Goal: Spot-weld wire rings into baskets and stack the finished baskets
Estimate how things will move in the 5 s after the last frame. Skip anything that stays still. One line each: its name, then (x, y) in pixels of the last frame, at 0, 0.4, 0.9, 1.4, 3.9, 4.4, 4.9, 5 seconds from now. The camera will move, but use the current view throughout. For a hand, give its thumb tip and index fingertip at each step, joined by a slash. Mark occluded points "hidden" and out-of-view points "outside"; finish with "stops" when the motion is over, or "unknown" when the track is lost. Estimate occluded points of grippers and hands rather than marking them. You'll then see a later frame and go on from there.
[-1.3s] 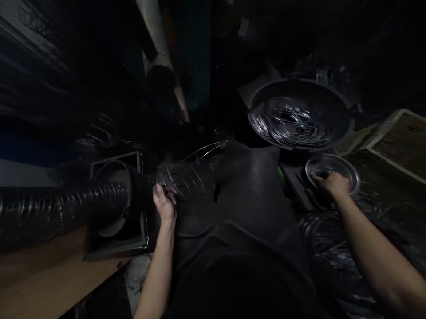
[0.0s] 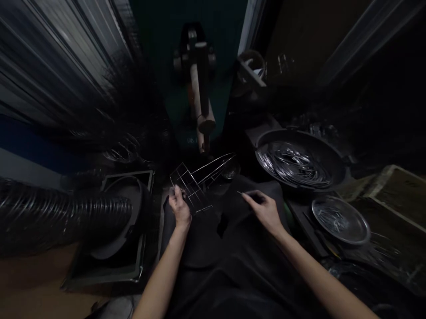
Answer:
round wire basket: (196, 186) (193, 180) (191, 178) (193, 177) (111, 157) (111, 157) hidden hidden
round wire basket: hidden hidden hidden hidden hidden hidden (127, 182) (188, 181)
short wire piece: (240, 193) (222, 158) (212, 157) (210, 156) hidden hidden hidden hidden
left hand: (177, 186)/(181, 193) (172, 184)/(179, 190) (168, 182)/(175, 187) (168, 180)/(174, 186) outside unknown
right hand: (243, 196)/(243, 198) (223, 158)/(224, 161) (213, 158)/(216, 160) (210, 157)/(214, 159) unknown

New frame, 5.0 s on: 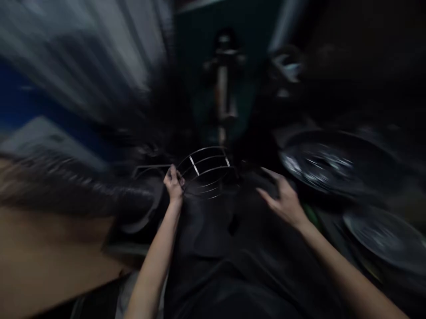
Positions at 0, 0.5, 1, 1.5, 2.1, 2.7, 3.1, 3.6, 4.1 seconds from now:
round wire basket: (206, 172) (234, 200) (247, 195) (247, 195) (241, 196) (235, 168) (231, 164) (225, 167) (220, 169)
curved wire handle: hidden hidden (324, 152) (260, 133) (238, 169) (227, 154) (224, 151) (221, 144) (227, 141)
left hand: (169, 169)/(173, 179) (218, 186)/(214, 186) (221, 170)/(222, 174) (266, 144)/(271, 149) (232, 202)/(223, 178) (225, 167)/(213, 146) (222, 161)/(212, 140) unknown
right hand: (257, 191)/(260, 173) (327, 164)/(328, 160) (332, 150)/(329, 149) (271, 153)/(266, 162) (232, 161)/(233, 165) (223, 136)/(227, 137) (222, 131)/(230, 134) (228, 127)/(226, 129) (341, 167)/(331, 167)

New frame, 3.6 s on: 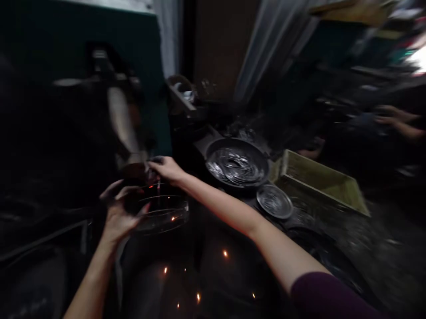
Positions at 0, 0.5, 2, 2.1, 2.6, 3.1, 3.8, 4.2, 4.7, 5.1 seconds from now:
round wire basket: (162, 207) (158, 209) (171, 207) (170, 207) (161, 208) (161, 208) (198, 259) (192, 256) (199, 256) (196, 258)
curved wire handle: hidden hidden (169, 174) (165, 173) (152, 189) (154, 189) (186, 191) (178, 206) (179, 200) (183, 202)
right hand: (151, 160)/(150, 163) (249, 168)/(244, 168) (162, 163)/(164, 164) (157, 165)/(159, 166) (147, 164)/(153, 166) (151, 164)/(152, 166) (198, 219)/(196, 214) (196, 200)/(185, 194) (172, 192)/(163, 184) (191, 227)/(182, 215)

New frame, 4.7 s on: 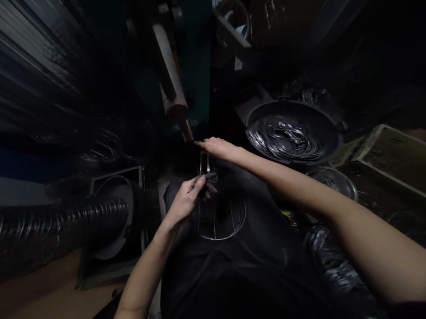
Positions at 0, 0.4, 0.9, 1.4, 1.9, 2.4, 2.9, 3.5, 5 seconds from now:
round wire basket: (221, 209) (216, 210) (207, 207) (212, 207) (207, 179) (192, 170) (190, 162) (188, 159) (191, 158)
curved wire handle: (208, 161) (211, 162) (213, 169) (206, 170) (197, 139) hidden hidden hidden hidden
left hand: (204, 179)/(212, 181) (213, 189)/(223, 188) (205, 215)/(212, 201) (205, 218)/(203, 204) (203, 192)/(197, 178) (191, 174)/(177, 160) (188, 164)/(175, 151) (187, 162)/(176, 147) (188, 163)/(174, 143)
right hand: (202, 152)/(193, 144) (217, 184)/(210, 174) (209, 222)/(208, 227) (199, 193)/(206, 192) (189, 160)/(196, 153) (184, 144)/(193, 140) (183, 136)/(192, 133) (183, 135)/(191, 132) (183, 133)/(195, 131)

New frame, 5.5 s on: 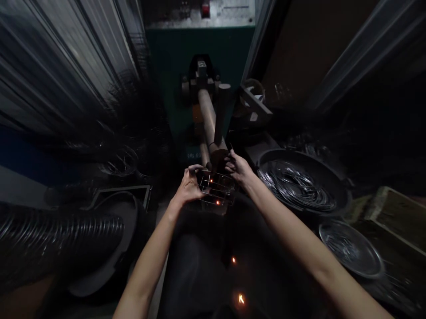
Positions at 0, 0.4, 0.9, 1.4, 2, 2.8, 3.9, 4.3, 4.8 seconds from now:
round wire basket: (217, 191) (218, 187) (212, 188) (209, 189) (238, 202) (247, 293) (236, 268) (230, 263) (235, 260)
left hand: (210, 189)/(202, 168) (207, 191)/(197, 172) (201, 188)/(192, 169) (200, 185)/(192, 168) (220, 204)/(222, 194) (222, 207)/(223, 211) (206, 178)/(206, 178) (201, 178)/(199, 181) (204, 178)/(202, 180)
right hand: (224, 150)/(229, 157) (219, 153)/(222, 153) (214, 155)/(219, 156) (213, 155)/(218, 156) (223, 202)/(221, 204) (256, 216)/(244, 200) (232, 179)/(222, 172) (225, 176)/(222, 173) (231, 174)/(231, 178)

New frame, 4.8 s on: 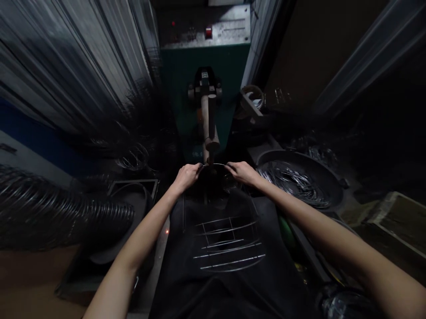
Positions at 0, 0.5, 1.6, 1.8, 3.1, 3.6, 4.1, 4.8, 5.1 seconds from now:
round wire basket: (225, 234) (224, 232) (211, 185) (205, 185) (193, 180) (193, 180) (192, 181) (198, 194) (201, 200)
left hand: (202, 168)/(201, 170) (176, 188)/(183, 185) (187, 182)/(191, 187) (183, 183)/(188, 183) (173, 177)/(177, 183) (173, 175)/(179, 176) (172, 172)/(177, 174) (197, 208)/(196, 210) (173, 200)/(183, 200)
right hand: (225, 166)/(226, 169) (240, 173)/(239, 177) (332, 228)/(333, 234) (337, 223)/(340, 224) (213, 170)/(215, 171) (213, 168)/(215, 168) (219, 173)/(220, 173) (204, 186)/(203, 186) (215, 211)/(212, 211)

